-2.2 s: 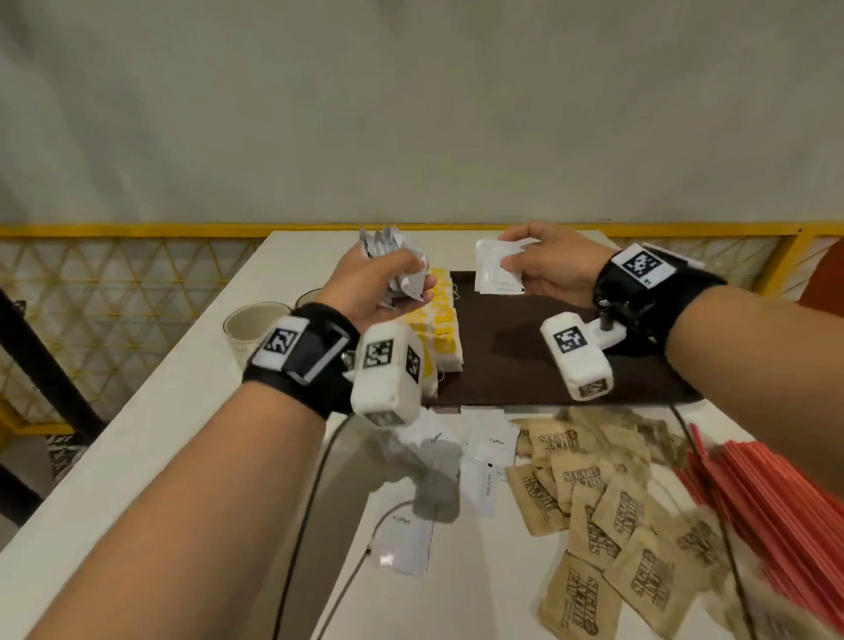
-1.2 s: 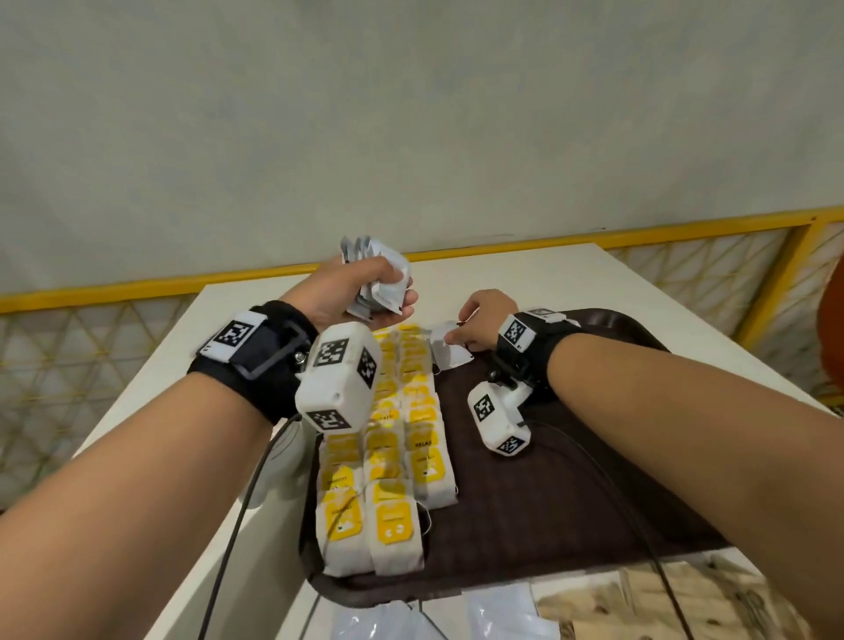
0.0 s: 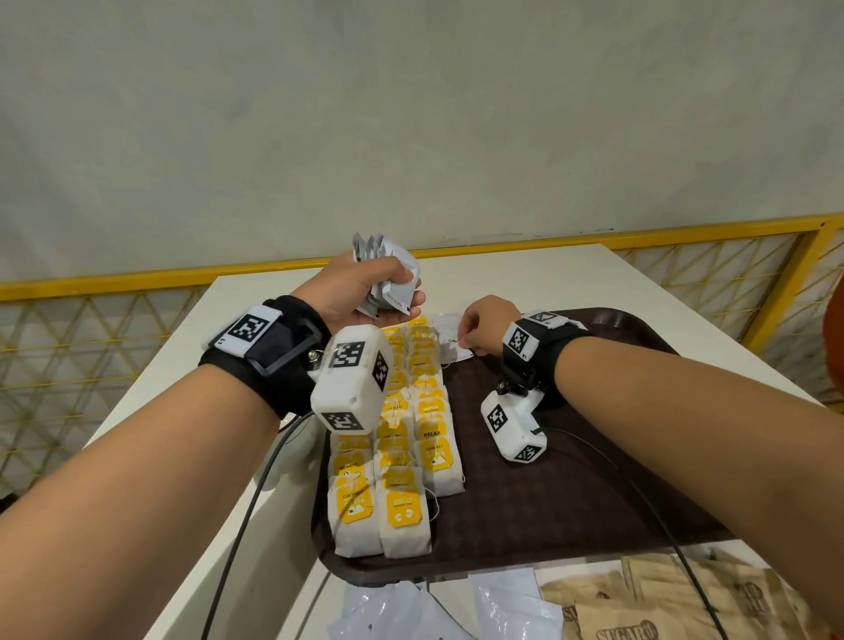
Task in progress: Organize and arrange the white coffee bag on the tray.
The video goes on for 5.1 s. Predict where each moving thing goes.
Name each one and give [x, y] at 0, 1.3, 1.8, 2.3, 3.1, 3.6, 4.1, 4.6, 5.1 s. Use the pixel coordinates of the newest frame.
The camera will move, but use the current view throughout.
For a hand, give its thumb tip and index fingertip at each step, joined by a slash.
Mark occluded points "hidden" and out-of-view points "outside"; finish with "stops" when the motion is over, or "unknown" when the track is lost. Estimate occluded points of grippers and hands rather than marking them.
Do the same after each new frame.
bunch of white coffee bags: [386, 273] [389, 293] [405, 304] [401, 300] [369, 271] [453, 293] [463, 302] [430, 250] [396, 257]
white coffee bag: hidden hidden hidden [414, 297] [466, 293] [474, 354] [471, 362] [462, 358] [459, 352]
left hand: [410, 274]/[416, 272] [412, 295]/[419, 292] [440, 312]/[441, 302] [411, 230]/[447, 288] [417, 278]/[395, 266] [448, 318]/[447, 312] [455, 330]/[449, 318] [442, 276]/[441, 258] [412, 287]/[407, 267]
right hand: [464, 339]/[463, 344] [453, 287]/[449, 283] [432, 300]/[420, 271] [422, 296]/[426, 271] [467, 282]/[466, 267] [468, 338]/[487, 336] [465, 349]/[477, 339] [468, 378]/[473, 350] [466, 364]/[470, 345]

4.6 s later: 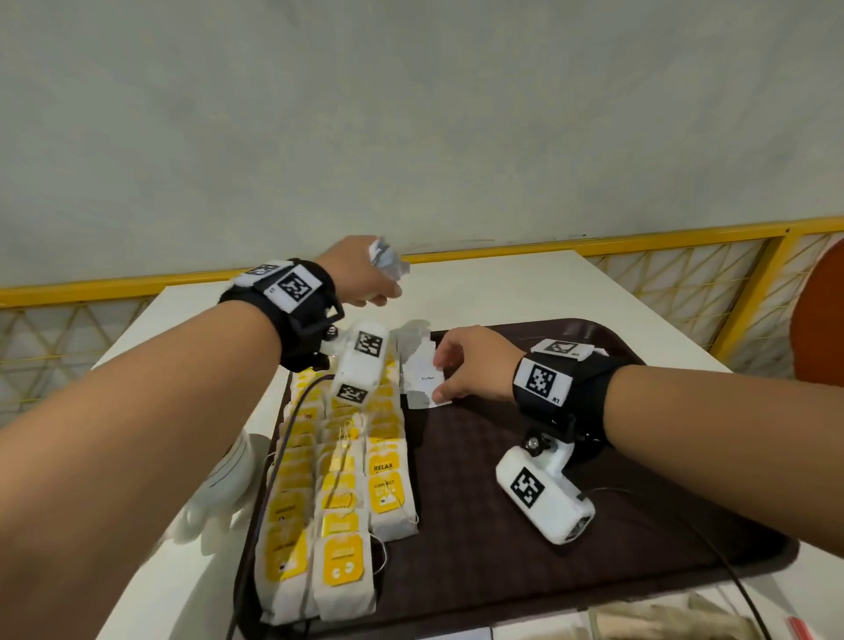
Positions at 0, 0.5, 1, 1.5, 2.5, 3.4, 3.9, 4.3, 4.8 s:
bunch of white coffee bags: [388, 260] [349, 268] [347, 276] [349, 280] [348, 289] [351, 292] [364, 309] [338, 284] [414, 323]
white coffee bag: hidden hidden hidden hidden hidden hidden hidden [402, 278] [435, 388]
left hand: [400, 288]/[400, 268] [367, 300]/[362, 279] [365, 309]/[360, 288] [367, 314]/[361, 290] [365, 321]/[360, 298] [373, 323]/[367, 302] [402, 279]/[417, 298] [376, 241]/[389, 272] [417, 356]/[413, 331]
right hand: [429, 399]/[436, 368] [429, 383]/[433, 362] [432, 378]/[437, 356] [423, 351]/[429, 334] [428, 387]/[427, 355] [433, 374]/[430, 349] [387, 303]/[391, 285] [414, 284]/[424, 274] [445, 384]/[436, 368]

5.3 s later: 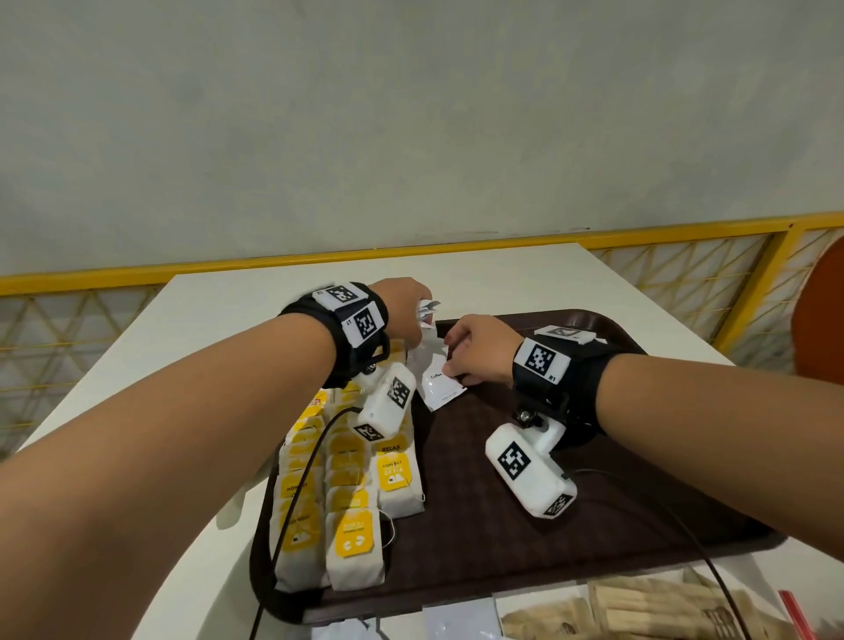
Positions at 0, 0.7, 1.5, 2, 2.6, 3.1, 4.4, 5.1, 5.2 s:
bunch of white coffee bags: [427, 313] [423, 312] [417, 306] [423, 313] [398, 286] [396, 296] [424, 324] [432, 334] [432, 336]
white coffee bag: [440, 381] [435, 377] [430, 374] [435, 374] [429, 371] stops
white coffee bag: hidden hidden hidden hidden hidden hidden [436, 390] [443, 407] [443, 408]
left hand: [418, 340]/[423, 317] [414, 341]/[411, 322] [413, 339]/[409, 316] [411, 335]/[408, 321] [398, 313]/[390, 300] [443, 275]/[440, 299] [425, 355]/[424, 341] [424, 375]/[426, 352] [425, 377]/[427, 354]
right hand: [442, 372]/[440, 351] [439, 387]/[441, 368] [437, 381]/[438, 358] [434, 383]/[440, 361] [436, 376]/[441, 356] [421, 288]/[418, 269] [445, 392]/[438, 377] [441, 419]/[441, 375] [440, 419]/[445, 373]

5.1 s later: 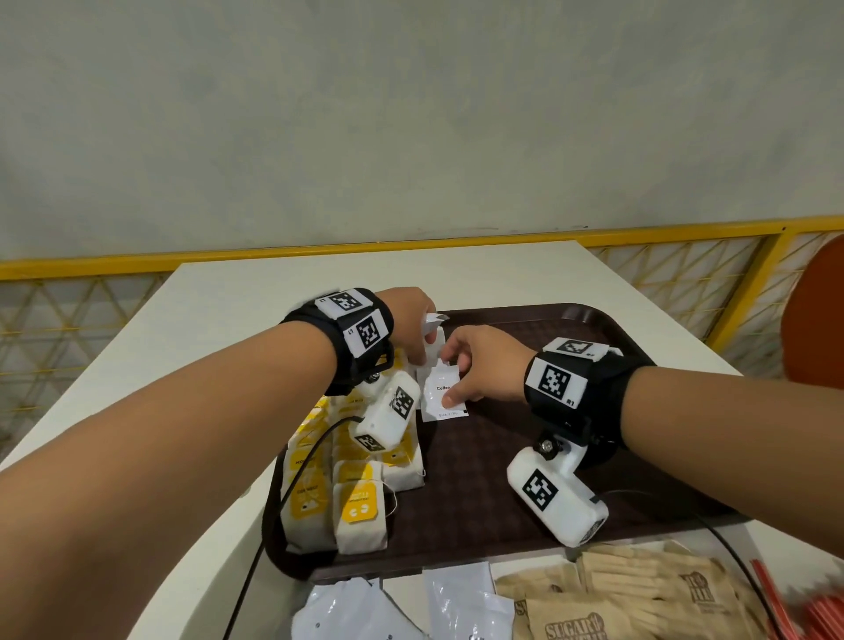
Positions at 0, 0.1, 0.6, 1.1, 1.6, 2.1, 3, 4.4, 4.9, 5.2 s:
bunch of white coffee bags: [434, 323] [434, 325] [431, 318] [401, 292] [393, 292] [393, 294] [401, 294] [396, 298] [391, 295] [381, 279]
left hand: [426, 361]/[428, 341] [426, 363]/[429, 342] [428, 352]/[429, 334] [406, 322]/[405, 307] [397, 319]/[396, 307] [396, 321]/[395, 307] [403, 326]/[404, 312] [396, 325]/[397, 313] [392, 322]/[393, 310] [399, 254]/[413, 269]
right hand: [441, 403]/[442, 362] [441, 402]/[446, 360] [436, 390]/[447, 359] [446, 365]/[449, 345] [439, 374]/[431, 336] [441, 349]/[444, 315] [436, 385]/[448, 340] [446, 353]/[443, 334] [445, 341]/[450, 312] [432, 303]/[425, 297]

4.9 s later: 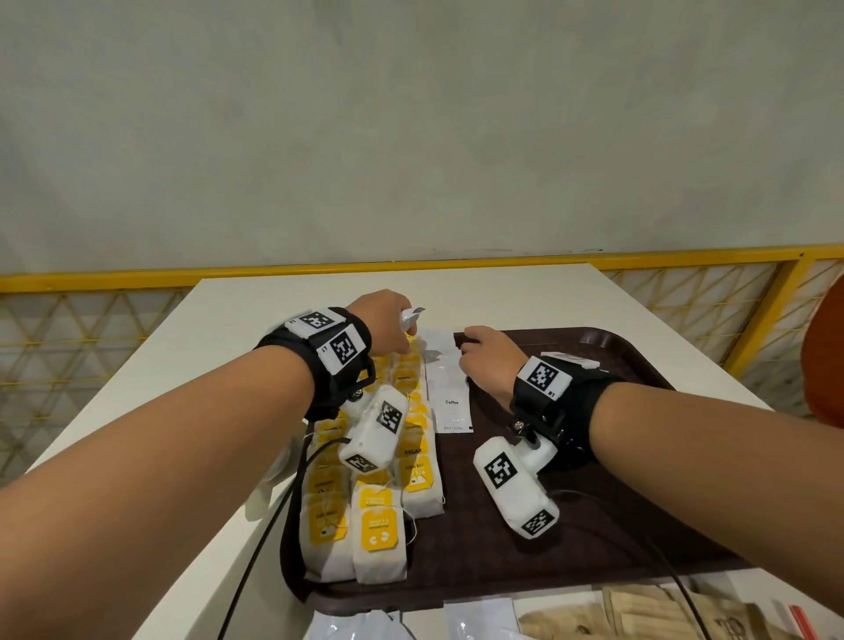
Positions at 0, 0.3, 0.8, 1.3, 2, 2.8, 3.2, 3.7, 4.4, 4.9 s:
bunch of white coffee bags: [410, 317] [401, 301] [456, 335] [478, 382] [474, 389] [478, 436] [467, 436] [463, 441] stops
left hand: [410, 343]/[411, 331] [420, 277]/[434, 292] [441, 316]/[455, 315] [444, 356]/[448, 356] [447, 372]/[459, 372] [457, 393]/[441, 396] [434, 368]/[422, 365] [440, 387]/[432, 383] [430, 369]/[425, 369] [440, 377]/[430, 372]
right hand: [462, 363]/[467, 334] [452, 326]/[444, 320] [465, 344]/[461, 334] [500, 376]/[496, 371] [484, 383]/[484, 374] [496, 444]/[505, 428] [486, 446]/[487, 423] [476, 433]/[481, 419] [459, 447]/[467, 406] [459, 446]/[465, 403]

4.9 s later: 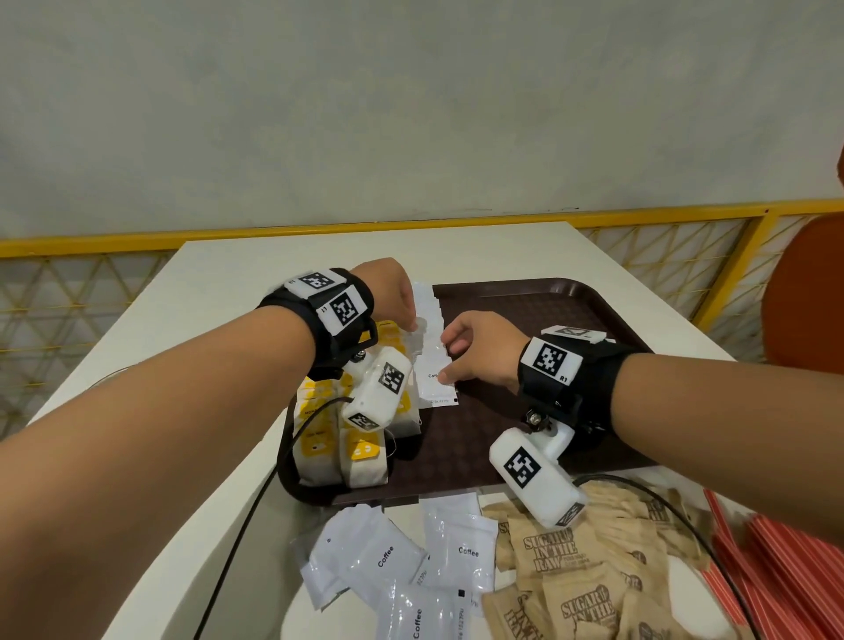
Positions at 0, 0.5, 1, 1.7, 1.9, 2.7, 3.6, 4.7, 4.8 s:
bunch of white coffee bags: [364, 554] [364, 554] [364, 554] [364, 554] [364, 554] [362, 572] [339, 568] [251, 471] [279, 458]
bunch of white coffee bags: [423, 615] [423, 615] [423, 615] [423, 615] [423, 615] [420, 633] outside [358, 610] [411, 517]
left hand: [417, 321]/[408, 318] [379, 291]/[402, 298] [386, 302]/[399, 307] [404, 316]/[409, 320] [384, 421]/[398, 429] [353, 611]/[388, 528] [339, 604]/[351, 513] [249, 477]/[257, 445] [275, 465]/[284, 436]
right hand: [434, 380]/[440, 344] [447, 340]/[447, 308] [455, 344]/[448, 317] [442, 375]/[438, 363] [457, 511]/[440, 480] [437, 624]/[387, 511] outside/[377, 636] outside/[323, 594] [378, 556]/[371, 463]

